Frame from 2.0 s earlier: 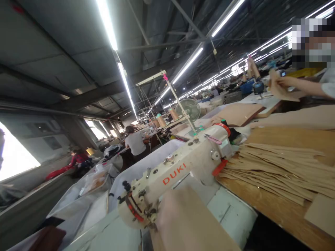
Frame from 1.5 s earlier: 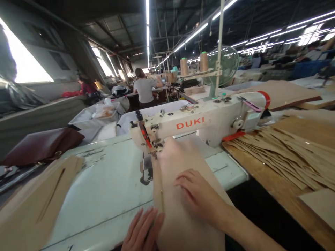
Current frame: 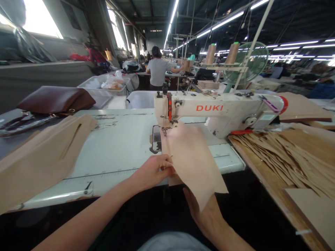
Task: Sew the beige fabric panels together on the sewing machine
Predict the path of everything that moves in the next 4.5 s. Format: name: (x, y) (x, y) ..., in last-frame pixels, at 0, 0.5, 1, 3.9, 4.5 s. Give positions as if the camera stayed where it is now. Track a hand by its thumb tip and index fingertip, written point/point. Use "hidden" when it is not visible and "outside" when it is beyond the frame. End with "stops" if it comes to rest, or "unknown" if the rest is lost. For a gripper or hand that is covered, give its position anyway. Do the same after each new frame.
beige fabric panel with zipper: (193, 160) (191, 163) (191, 157) (186, 141) (186, 141)
left hand: (173, 169)/(175, 175) (172, 174)/(172, 183) (165, 179)/(176, 178) unknown

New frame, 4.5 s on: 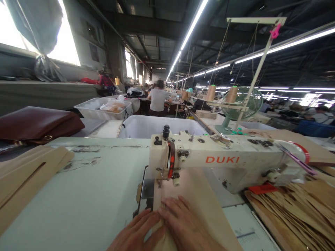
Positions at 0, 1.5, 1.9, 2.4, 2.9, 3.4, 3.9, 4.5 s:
beige fabric panel with zipper: (191, 202) (189, 192) (188, 184) (187, 181) (187, 180) (183, 179) (190, 193) (196, 226)
left hand: (158, 242)/(167, 228) (156, 229)/(170, 212) (156, 217)/(170, 199) (157, 214)/(166, 193) (159, 215)/(166, 191) (160, 217)/(167, 192) (145, 217)/(150, 199) (155, 213)/(158, 192)
right hand: (165, 224)/(158, 210) (171, 208)/(162, 199) (170, 199)/(162, 191) (171, 197)/(163, 188) (171, 196)/(165, 186) (174, 194)/(168, 187) (184, 186)/(179, 183) (168, 202)/(165, 187)

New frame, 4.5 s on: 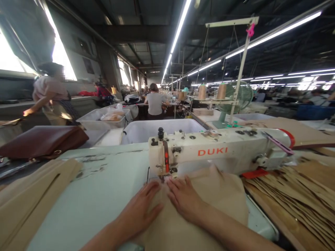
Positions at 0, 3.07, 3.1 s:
beige fabric panel with zipper: (196, 213) outside outside
left hand: (159, 206)/(161, 188) (148, 240)/(146, 239) (146, 247)/(147, 245)
right hand: (170, 195)/(167, 183) (189, 225)/(183, 208) (190, 219)/(182, 206)

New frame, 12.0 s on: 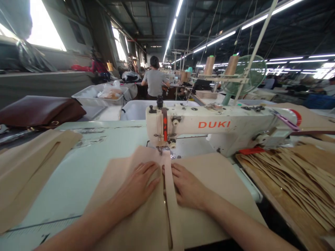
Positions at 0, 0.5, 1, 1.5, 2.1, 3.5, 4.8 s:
beige fabric panel with zipper: (215, 195) (210, 196) (210, 195) (207, 195) (205, 195) (208, 187) (203, 172)
beige fabric panel with slit: (136, 206) (130, 215) (131, 209) (128, 210) (126, 210) (129, 187) (135, 167)
left hand: (158, 177)/(160, 166) (158, 174)/(161, 163) (158, 172)/(160, 161) (159, 173)/(160, 162) (158, 173)/(159, 163) (159, 187)/(162, 170) (159, 173)/(163, 157)
right hand: (168, 190)/(161, 182) (169, 189)/(160, 180) (168, 190)/(161, 182) (164, 193)/(156, 180) (165, 193)/(155, 178) (174, 170)/(166, 164) (168, 165)/(162, 157)

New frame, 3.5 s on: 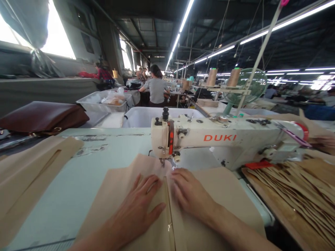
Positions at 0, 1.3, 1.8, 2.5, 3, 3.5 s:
beige fabric panel with zipper: (215, 208) (208, 189) (207, 182) (226, 212) (223, 203) (222, 210)
beige fabric panel with slit: (131, 209) (136, 189) (135, 183) (135, 242) (125, 237) outside
left hand: (161, 206)/(164, 185) (161, 188)/(166, 170) (159, 200)/(165, 187) outside outside/(157, 237) outside/(168, 236)
right hand: (178, 186)/(169, 178) (171, 179)/(164, 169) (174, 197)/(168, 184) outside outside/(170, 249) outside

